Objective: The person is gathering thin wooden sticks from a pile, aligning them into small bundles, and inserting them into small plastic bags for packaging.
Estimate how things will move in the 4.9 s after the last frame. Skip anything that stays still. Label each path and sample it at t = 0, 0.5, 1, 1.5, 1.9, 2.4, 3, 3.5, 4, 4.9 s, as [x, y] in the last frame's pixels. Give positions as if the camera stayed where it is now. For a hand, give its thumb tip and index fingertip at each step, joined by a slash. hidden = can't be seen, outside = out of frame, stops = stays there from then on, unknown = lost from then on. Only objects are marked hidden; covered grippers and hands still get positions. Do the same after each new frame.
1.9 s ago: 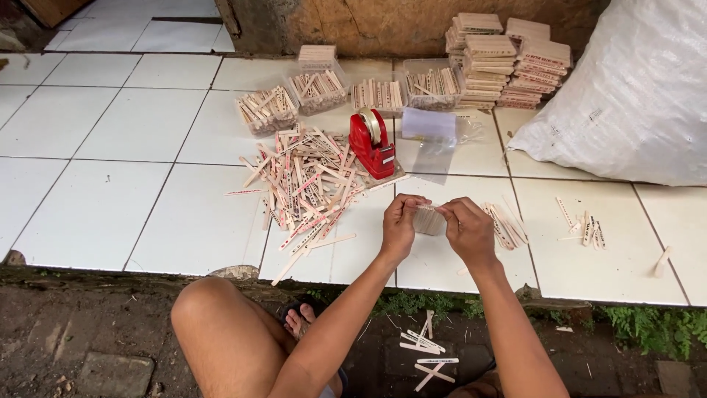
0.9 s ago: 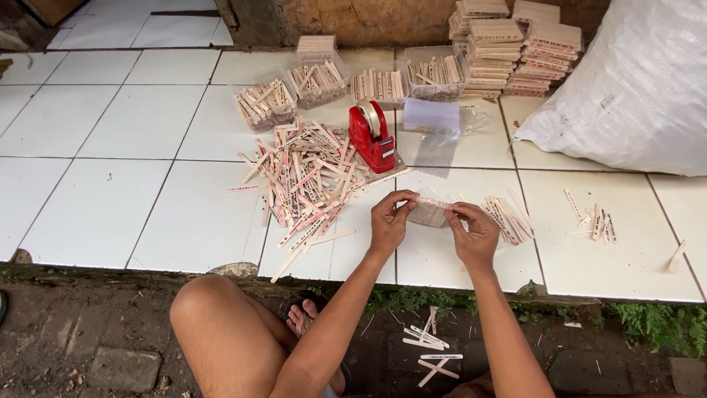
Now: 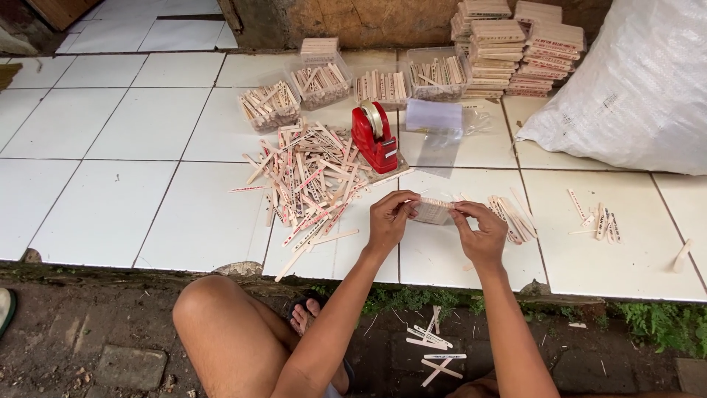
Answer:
clear plastic packet of wooden sticks: [433, 210] [434, 209] [433, 209] [431, 206] [434, 204] [435, 205] [431, 204] [429, 204] [427, 204] [367, 177]
left hand: [416, 199]/[420, 198] [418, 199]/[422, 197] [422, 198]/[416, 189] [418, 192]/[424, 188] [417, 192]/[424, 188] [420, 198]/[424, 194] [418, 198]/[427, 196] [418, 197]/[426, 195] [426, 200]/[425, 188] [364, 176]/[362, 167]
right hand: [451, 209]/[455, 210] [452, 205]/[452, 204] [450, 205]/[456, 196] [452, 200]/[450, 191] [454, 195]/[450, 192] [454, 200]/[449, 201] [450, 199]/[452, 199] [439, 194]/[438, 189] [440, 198]/[436, 195] [403, 138]/[404, 138]

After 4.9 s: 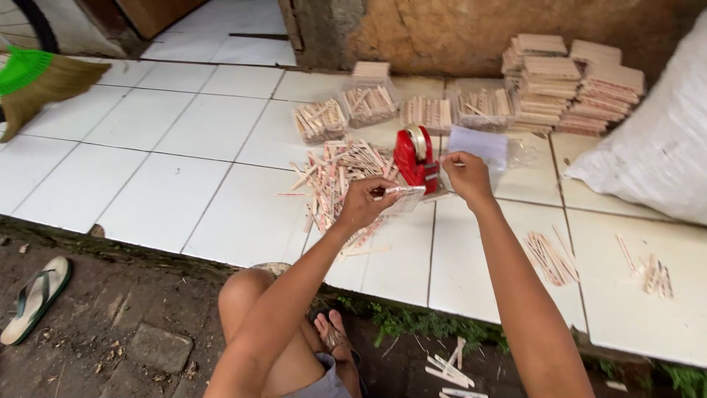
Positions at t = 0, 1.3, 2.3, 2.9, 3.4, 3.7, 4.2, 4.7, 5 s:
clear plastic packet of wooden sticks: [403, 198] [371, 180] [446, 217] [432, 218] [458, 225] [496, 237] [512, 234] [519, 242] [516, 237]
left hand: [401, 197]/[399, 188] [381, 189]/[378, 180] [452, 230]/[456, 223] [448, 228]/[452, 221] [448, 220]/[442, 213] [471, 250]/[476, 225] [470, 260]/[468, 217] [461, 233]/[472, 227] [466, 236]/[467, 228]
right hand: [442, 164]/[443, 164] [423, 176]/[422, 176] [465, 225]/[466, 229] [459, 229]/[466, 226] [465, 231]/[476, 221] [481, 244]/[485, 225] [482, 264]/[500, 234] [502, 255]/[506, 249] [496, 252]/[509, 245]

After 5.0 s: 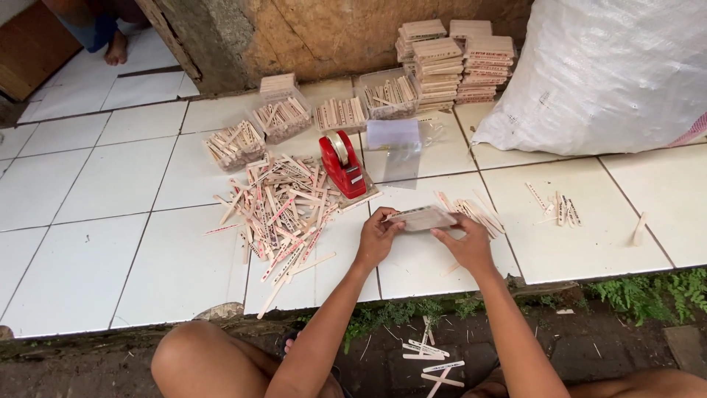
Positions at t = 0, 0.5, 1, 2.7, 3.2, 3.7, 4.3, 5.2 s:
clear plastic packet of wooden sticks: [421, 219] [422, 223] [417, 227] [436, 58] [419, 30] [419, 30] hidden hidden
bundle of thin wooden sticks: [476, 214] [476, 214] [476, 214] [476, 214] [476, 214] [447, 228] [442, 206] [441, 213]
left hand: [403, 224]/[402, 216] [410, 229]/[396, 203] [407, 228]/[405, 223] unknown
right hand: [432, 231]/[443, 221] [431, 235]/[426, 227] [434, 236]/[430, 228] [450, 118]/[442, 90] [466, 106]/[466, 90] [436, 244]/[466, 224] [444, 212]/[445, 208] [429, 212]/[431, 213]

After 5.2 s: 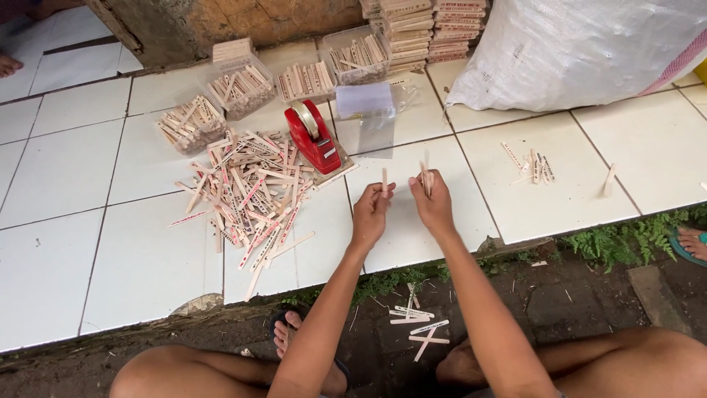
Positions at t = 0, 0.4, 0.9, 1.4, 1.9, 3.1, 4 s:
bundle of thin wooden sticks: [425, 181] [415, 187] [413, 190] [410, 192] [407, 186] [408, 187] [422, 164]
small bunch of pink-printed wooden sticks: hidden hidden hidden hidden [270, 159] [239, 144] [422, 156]
left hand: [384, 193]/[389, 189] [388, 192]/[389, 185] [463, 185]/[458, 177] [363, 154]/[357, 141] [284, 184]/[278, 166] [244, 161]/[239, 151] [411, 177]/[414, 151]
right hand: [413, 181]/[414, 182] [400, 183]/[396, 189] [406, 181]/[402, 192] [396, 186]/[401, 202] [395, 182]/[399, 199] [394, 182]/[397, 198] [423, 171]/[410, 165]

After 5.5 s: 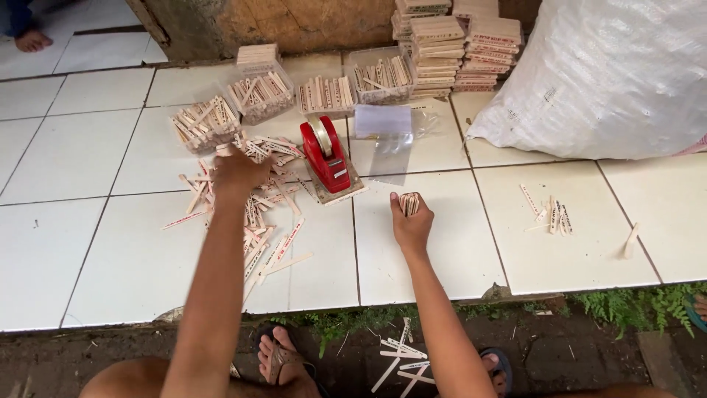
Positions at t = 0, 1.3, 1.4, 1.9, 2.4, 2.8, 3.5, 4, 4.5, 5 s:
bundle of thin wooden sticks: [409, 203] [409, 202] [410, 203] [409, 204] [410, 205] [444, 210] [406, 208] [400, 206] [409, 203] [400, 195]
handful of printed wooden sticks: [236, 153] [209, 126] [205, 122] [209, 121] [365, 172] [370, 166] [388, 178] [386, 175] [388, 180] [392, 187]
left hand: [275, 153]/[236, 141] [226, 148]/[205, 125] [224, 146]/[196, 118] [234, 139]/[230, 120] [366, 189]/[374, 179] [381, 187]/[385, 181] [398, 194]/[399, 185] [396, 194]/[400, 181] [399, 191]/[399, 187] [414, 192]/[405, 187]
right hand: [393, 192]/[399, 209] [391, 194]/[398, 210] [392, 194]/[398, 210] [392, 195]/[399, 212] [389, 203]/[384, 202] [429, 192]/[422, 195] [395, 205]/[388, 190] [380, 223]/[383, 206] [386, 203]/[402, 200] [384, 203]/[394, 192]

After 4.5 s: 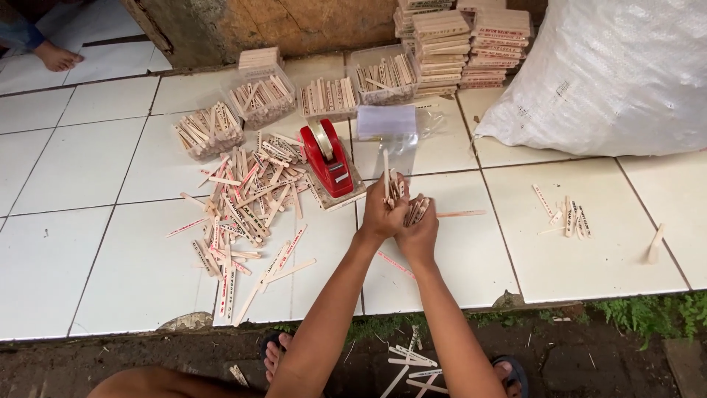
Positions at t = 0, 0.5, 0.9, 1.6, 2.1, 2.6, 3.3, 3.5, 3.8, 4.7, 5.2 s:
bundle of thin wooden sticks: [418, 210] [407, 203] [417, 214] [437, 216] [432, 210] [454, 226] [399, 241] [401, 234] [441, 239] [419, 228] hidden
single wooden stick: [346, 202] [346, 202] [346, 202] [346, 202] [346, 202] [346, 202] [346, 202] [346, 202] [359, 205] [391, 213] hidden
left hand: [406, 199]/[406, 194] [422, 199]/[412, 194] [440, 198]/[437, 181] [432, 198]/[433, 173] [408, 213]/[402, 200] [389, 274]/[389, 265] [381, 227]/[386, 228] [380, 221]/[388, 218] [357, 223]/[362, 211] [397, 205]/[403, 204] [476, 238]/[456, 223]
right hand: [393, 211]/[410, 207] [391, 210]/[402, 199] [389, 216]/[403, 209] [406, 213]/[426, 218] [400, 207]/[412, 205] [462, 242]/[466, 231] [384, 252]/[386, 239] [389, 243]/[391, 239] [417, 222]/[424, 227] [394, 228]/[398, 225] [404, 235]/[408, 230]

